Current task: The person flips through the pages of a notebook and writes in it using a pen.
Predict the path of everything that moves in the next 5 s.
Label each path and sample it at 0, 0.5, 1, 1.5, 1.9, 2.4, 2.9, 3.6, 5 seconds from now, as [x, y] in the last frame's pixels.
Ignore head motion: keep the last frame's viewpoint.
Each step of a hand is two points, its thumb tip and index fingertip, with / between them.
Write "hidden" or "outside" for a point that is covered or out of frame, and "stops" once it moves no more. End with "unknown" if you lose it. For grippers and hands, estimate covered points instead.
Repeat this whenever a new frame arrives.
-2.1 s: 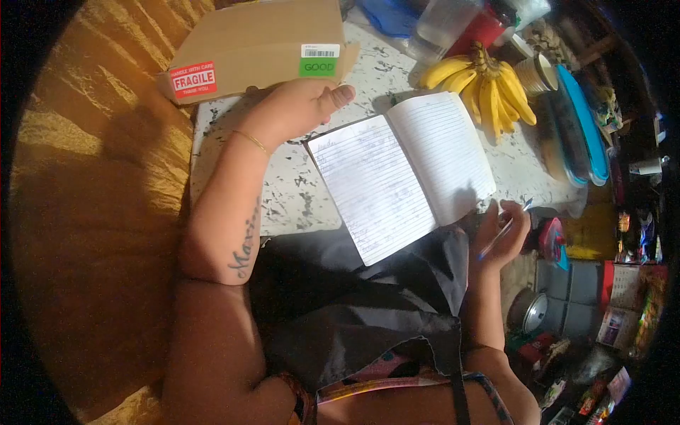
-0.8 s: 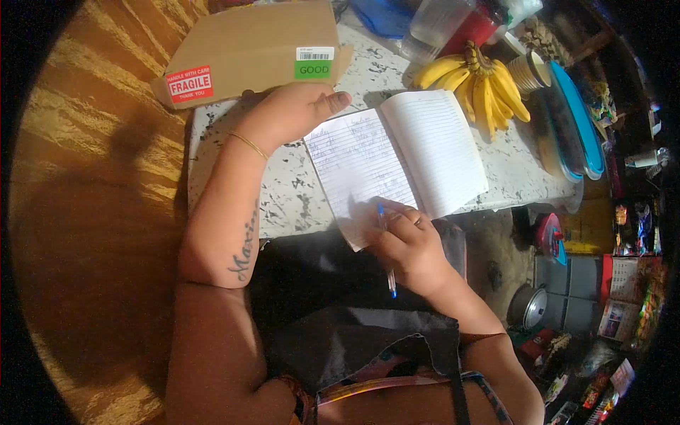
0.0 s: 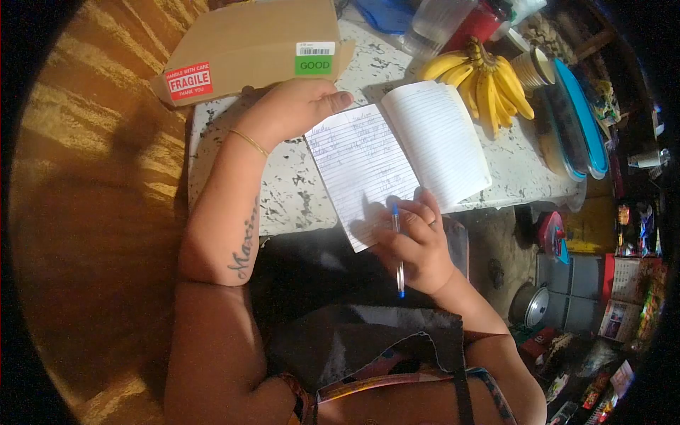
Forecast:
lined notebook: [399, 163] [399, 161] [398, 163] [408, 164] [423, 164] [412, 162] [415, 163] [418, 164] [412, 159]
blue ballpoint pen: [398, 250] [404, 245] [468, 234] [482, 230] [450, 243] [448, 223] [414, 253] [481, 232] [417, 246]
left hand: [351, 99]/[326, 109] [350, 99]/[325, 108] [348, 85]/[335, 95] [346, 124]/[337, 107] [351, 119]/[349, 111] [327, 103]/[324, 104] [329, 107]/[320, 105] [334, 113]/[335, 105] [321, 106]/[320, 107]
right hand: [388, 244]/[384, 234] [394, 233]/[388, 225] [439, 203]/[445, 197] [470, 201]/[480, 202] [433, 234]/[445, 225] [437, 213]/[444, 204] [404, 247]/[411, 234] [472, 197]/[472, 198] [393, 231]/[398, 224]

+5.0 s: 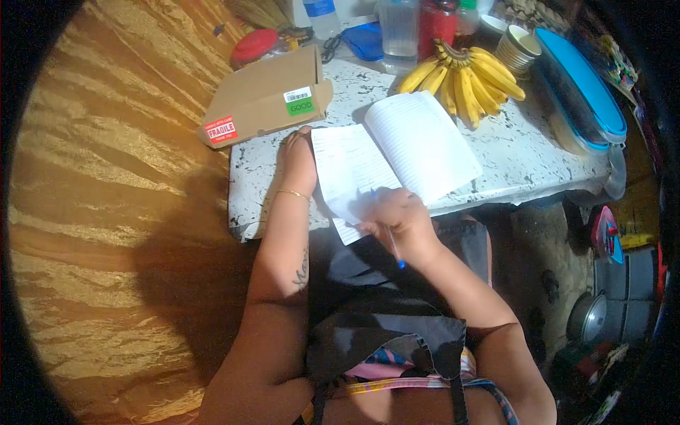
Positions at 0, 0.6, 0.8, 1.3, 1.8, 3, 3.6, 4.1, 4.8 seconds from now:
lined notebook: [391, 164] [392, 166] [390, 167] [390, 169] [389, 168] [394, 167] [396, 165] [400, 168] [400, 181]
blue ballpoint pen: [391, 236] [467, 217] [470, 215] [453, 230] [446, 222] [401, 230] [453, 199] [417, 210] [461, 204]
white slip of paper: hidden hidden hidden hidden hidden [364, 152] [362, 142] [352, 58] [354, 96]
left hand: [318, 135]/[320, 136] [336, 147]/[331, 136] [337, 147]/[330, 137] [324, 139]/[326, 137] [325, 137]/[324, 135] [366, 148]/[363, 121] [355, 150]/[349, 134] [333, 78]/[331, 76] [353, 98]/[349, 91]
right hand: [369, 224]/[367, 215] [456, 185]/[460, 186] [463, 190]/[474, 190] [437, 210]/[446, 205] [436, 199]/[438, 194] [384, 229]/[393, 216] [437, 189]/[469, 169] [415, 205]/[411, 197] [453, 193]/[479, 182]

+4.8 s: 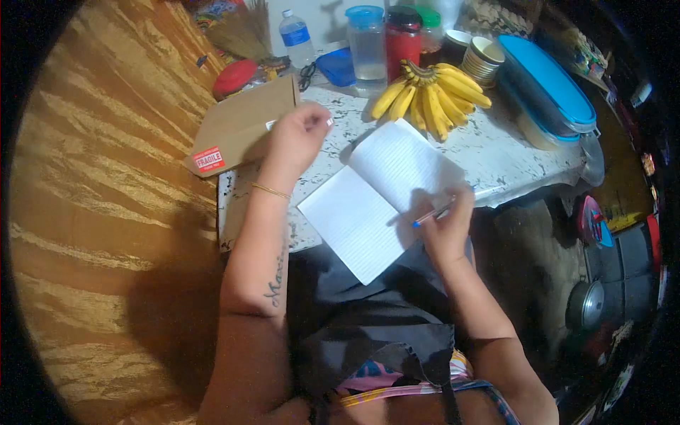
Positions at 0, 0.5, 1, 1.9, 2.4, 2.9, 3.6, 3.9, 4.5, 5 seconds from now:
lined notebook: [377, 197] [374, 192] [352, 192] [348, 200] [355, 197] [355, 198] [345, 196] stops
blue ballpoint pen: [436, 211] [397, 248] [374, 211] [336, 153] hidden hidden [335, 151] [339, 151] [341, 149] [346, 150]
left hand: [329, 124]/[324, 118] [348, 163]/[345, 148] [312, 173]/[316, 159] [302, 178]/[298, 166] stops
right hand: [427, 203]/[450, 189] [385, 258]/[385, 239] [376, 185]/[380, 183] [315, 163]/[323, 165] [332, 220]/[338, 219] [338, 164]/[341, 167] [313, 158]/[322, 163] [317, 159]/[328, 163] [319, 158]/[330, 160] [323, 158]/[332, 159]

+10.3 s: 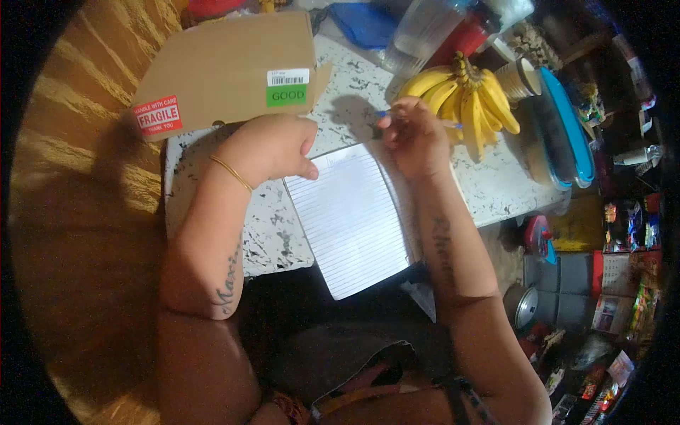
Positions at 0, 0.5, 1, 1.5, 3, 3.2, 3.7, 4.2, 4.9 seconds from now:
lined notebook: [382, 212] [385, 213] [390, 211] [391, 210] [382, 209] [383, 210] [384, 210] [385, 216] [371, 204]
blue ballpoint pen: [419, 119] [405, 131] [410, 129] [408, 127] [384, 146] [384, 147] [385, 148] [383, 137] [379, 124]
left hand: [310, 176]/[296, 154] [310, 178]/[296, 153] [309, 177]/[297, 153] [309, 177]/[298, 153] [308, 175]/[300, 152] [308, 176]/[300, 152] [310, 176]/[300, 152] [301, 181]/[292, 151] [284, 168]/[286, 144]
right hand: [414, 103]/[401, 103] [380, 131]/[386, 132] [388, 125]/[388, 122] [387, 132]/[384, 124] [358, 163]/[358, 159] [358, 163]/[359, 160] [359, 162]/[360, 160] [352, 165]/[356, 162] [350, 158]/[356, 162]

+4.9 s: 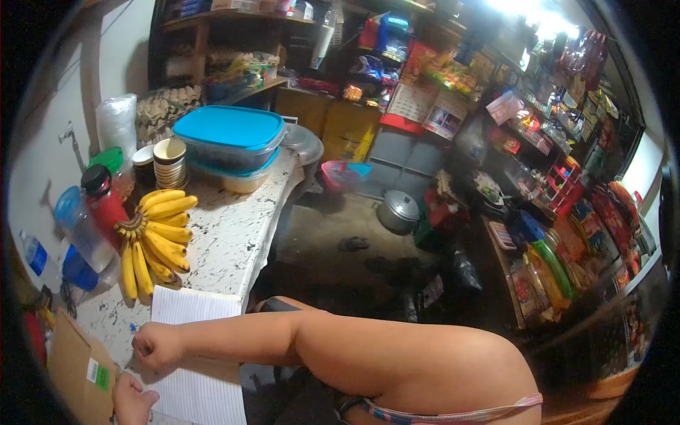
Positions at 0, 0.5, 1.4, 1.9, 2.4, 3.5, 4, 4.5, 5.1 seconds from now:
lined notebook: [199, 361] [199, 362] [195, 362] [191, 370] stops
blue ballpoint pen: [136, 334] [136, 333] [138, 338] [148, 345] [146, 338] [149, 340] stops

